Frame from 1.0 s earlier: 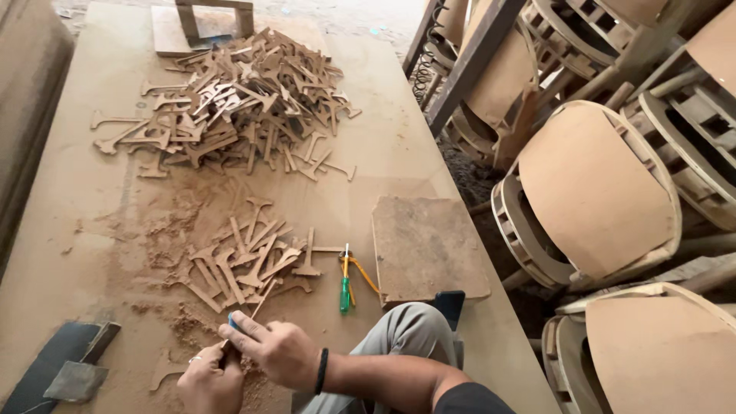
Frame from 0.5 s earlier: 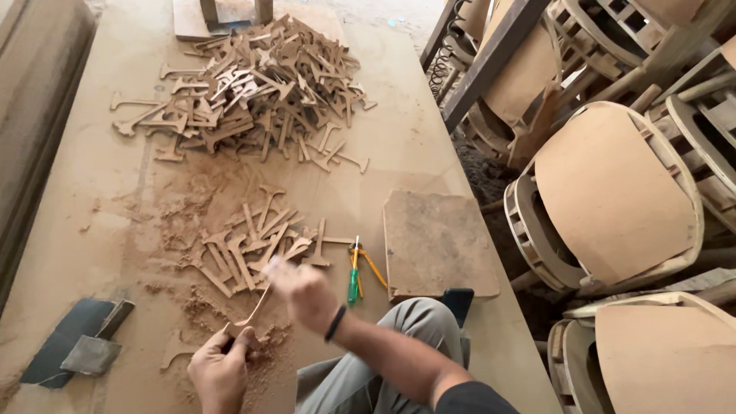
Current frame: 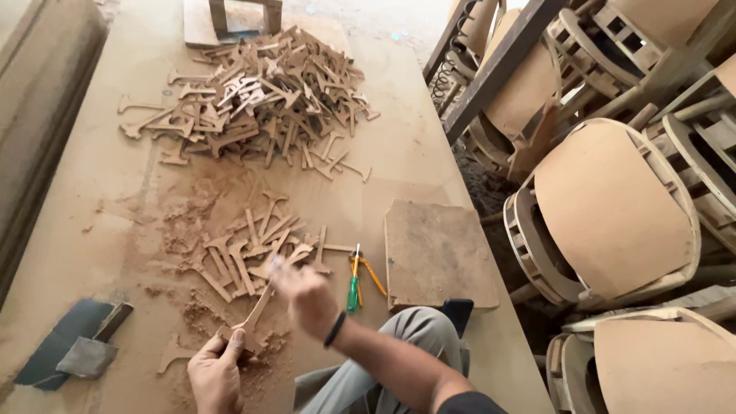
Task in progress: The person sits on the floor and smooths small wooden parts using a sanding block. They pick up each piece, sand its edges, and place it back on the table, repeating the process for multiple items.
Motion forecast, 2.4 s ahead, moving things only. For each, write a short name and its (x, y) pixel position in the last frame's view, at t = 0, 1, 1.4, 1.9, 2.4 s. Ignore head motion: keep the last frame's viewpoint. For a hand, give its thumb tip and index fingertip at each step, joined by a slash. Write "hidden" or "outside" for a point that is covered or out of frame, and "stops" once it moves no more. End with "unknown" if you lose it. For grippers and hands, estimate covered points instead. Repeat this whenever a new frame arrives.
small blue sanding block: (275, 266) (247, 304) (251, 298) (274, 256) (274, 277)
right hand: (287, 304)/(260, 280) (269, 317)/(248, 299) (269, 312)/(248, 300) (287, 285)/(267, 270) (278, 294)/(262, 282)

